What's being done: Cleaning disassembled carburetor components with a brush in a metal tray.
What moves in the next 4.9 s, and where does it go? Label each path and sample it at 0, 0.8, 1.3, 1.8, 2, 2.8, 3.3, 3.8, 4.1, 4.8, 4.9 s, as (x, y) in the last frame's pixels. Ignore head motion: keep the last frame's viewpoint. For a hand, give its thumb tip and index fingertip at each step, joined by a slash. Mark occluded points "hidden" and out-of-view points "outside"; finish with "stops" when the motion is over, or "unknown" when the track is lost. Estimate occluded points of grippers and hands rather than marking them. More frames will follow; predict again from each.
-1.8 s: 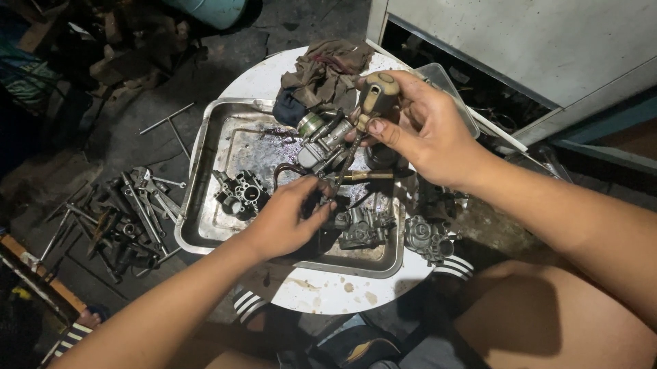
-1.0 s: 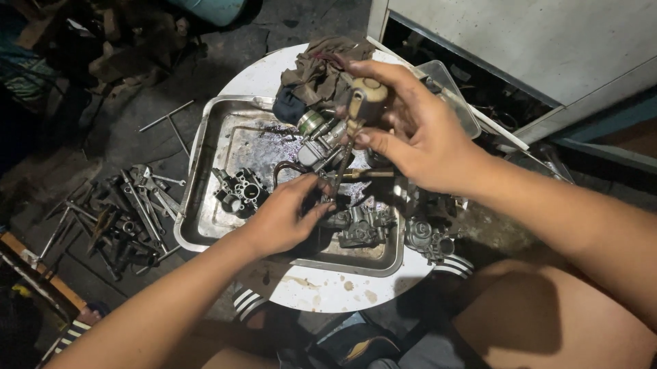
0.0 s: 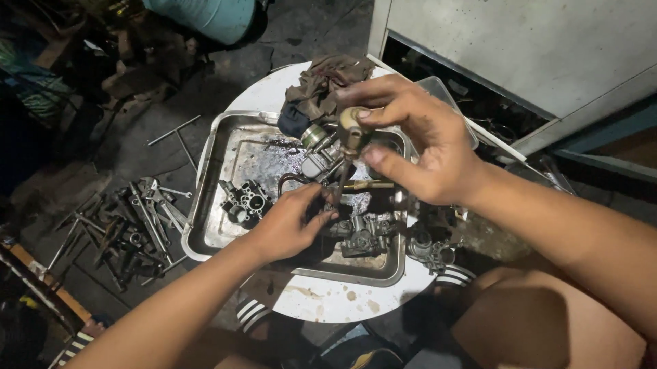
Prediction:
screwdriver with black and yellow handle: (349, 154) (351, 165) (352, 162) (351, 162) (349, 159) (353, 161) (352, 163) (350, 170) (351, 162) (351, 159) (344, 157)
right hand: (367, 152)/(367, 128) (377, 159)/(370, 131) (363, 155)/(363, 130) (366, 153)/(364, 116) (370, 147)/(367, 134) (373, 147)/(377, 144) (375, 152)/(362, 135) (365, 174)/(359, 140) (367, 158)/(361, 139) (355, 157)/(363, 131) (363, 160)/(357, 131)

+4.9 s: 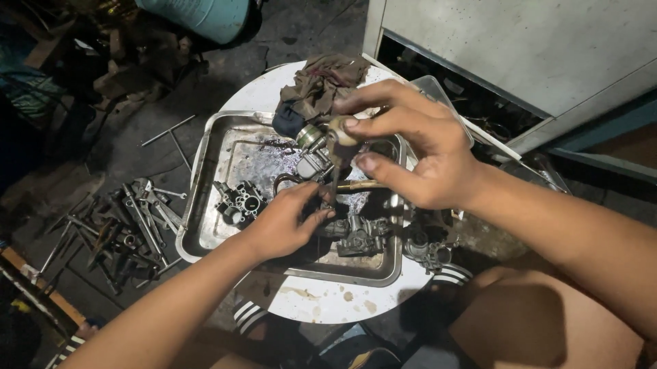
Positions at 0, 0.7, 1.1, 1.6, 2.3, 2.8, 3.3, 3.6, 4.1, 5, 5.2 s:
screwdriver with black and yellow handle: (339, 158) (347, 153) (350, 160) (347, 153) (348, 156) (354, 158) (347, 155) (348, 157) (355, 156) (353, 150) (355, 151)
right hand: (358, 161)/(351, 131) (360, 142)/(361, 110) (355, 160)/(354, 126) (357, 148)/(362, 129) (373, 147)/(359, 130) (355, 163)/(358, 130) (365, 148)/(351, 116) (359, 162)/(357, 124) (352, 163)/(361, 125) (374, 139)/(373, 120) (369, 151)/(382, 120)

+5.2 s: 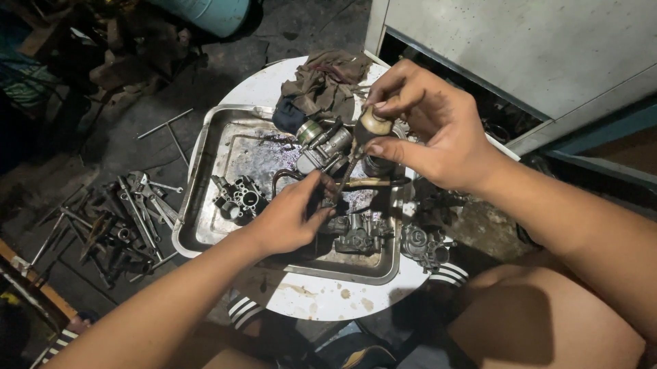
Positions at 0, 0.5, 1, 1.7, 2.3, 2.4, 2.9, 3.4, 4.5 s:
right hand: (373, 147)/(388, 116) (374, 144)/(391, 122) (382, 129)/(386, 119) (373, 140)/(357, 113) (365, 148)/(365, 104) (364, 148)/(368, 106) (371, 143)/(371, 109) (371, 141)/(356, 112) (367, 140)/(361, 103)

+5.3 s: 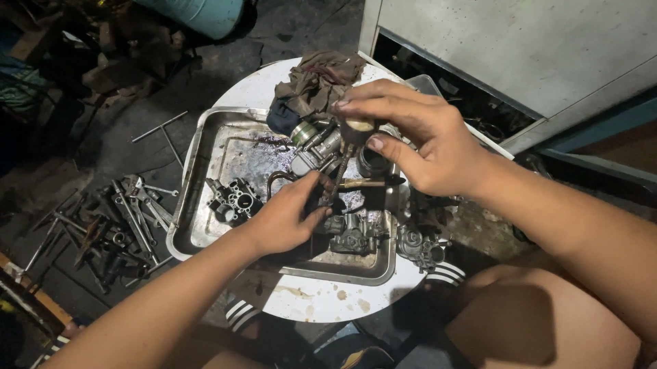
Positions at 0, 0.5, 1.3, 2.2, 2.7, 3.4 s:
screwdriver with black and yellow handle: (350, 148) (360, 138) (361, 203) (351, 204) (351, 206) (346, 206)
small dark carburetor part: (317, 197) (319, 197) (306, 209) (236, 128) (247, 145) (259, 165)
left hand: (330, 214)/(330, 194) (329, 215)/(333, 195) (286, 239)/(306, 210) (212, 135)/(216, 113) (219, 147)/(230, 130) (224, 170)/(250, 149)
right hand: (365, 137)/(346, 109) (371, 135)/(369, 99) (389, 220)/(373, 201) (390, 220)/(361, 192) (395, 227)/(361, 190) (398, 216)/(355, 200)

